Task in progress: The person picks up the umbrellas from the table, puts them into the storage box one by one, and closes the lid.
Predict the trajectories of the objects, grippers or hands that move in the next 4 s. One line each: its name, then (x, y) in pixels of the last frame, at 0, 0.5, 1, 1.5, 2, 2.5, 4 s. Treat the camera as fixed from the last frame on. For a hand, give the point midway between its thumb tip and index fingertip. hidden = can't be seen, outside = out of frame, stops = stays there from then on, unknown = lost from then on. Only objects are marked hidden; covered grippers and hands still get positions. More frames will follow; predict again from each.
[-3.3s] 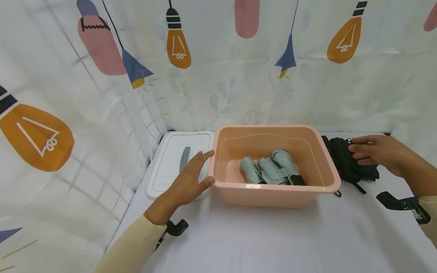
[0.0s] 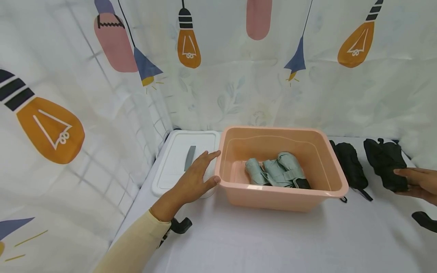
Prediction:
black folded umbrella with loose fabric: hidden (380, 155) (375, 150) (368, 146) (357, 143) (344, 144) (257, 164)

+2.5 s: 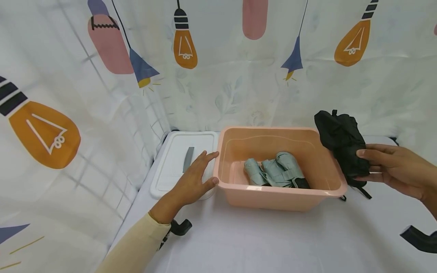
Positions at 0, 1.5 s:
black folded umbrella with loose fabric: (343, 143) (256, 165)
right hand: (357, 149) (340, 150)

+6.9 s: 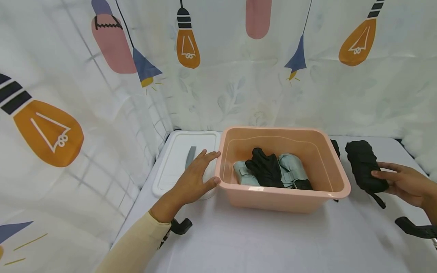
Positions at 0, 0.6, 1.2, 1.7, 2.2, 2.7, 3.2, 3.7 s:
black folded umbrella with strap: hidden (367, 160) (362, 153) (351, 152) (340, 153) (326, 154) (308, 169) (308, 169)

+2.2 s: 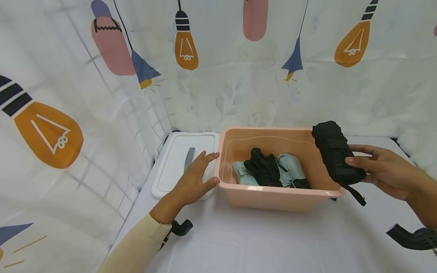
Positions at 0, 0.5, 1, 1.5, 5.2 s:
black folded umbrella with strap: (337, 152) (323, 153) (306, 168) stops
black folded umbrella with cord loop: (332, 149) (332, 149) (332, 149) (332, 149) (347, 172)
right hand: (345, 155) (336, 153) (343, 153) (352, 156) (347, 176)

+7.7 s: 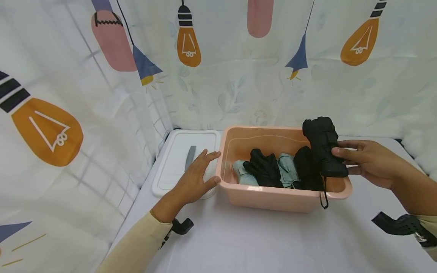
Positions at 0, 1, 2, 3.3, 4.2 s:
black folded umbrella with cord loop: (325, 147) (282, 168) stops
right hand: (331, 148) (331, 144) (343, 188) (343, 201) (343, 200)

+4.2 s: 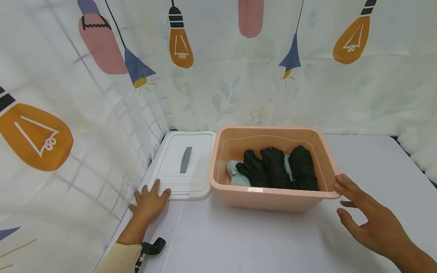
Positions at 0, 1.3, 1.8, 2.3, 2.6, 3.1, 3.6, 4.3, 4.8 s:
left hand: (154, 188) (155, 185) (147, 182) (147, 184) (146, 185) (142, 184) (143, 181) (146, 187) (142, 181)

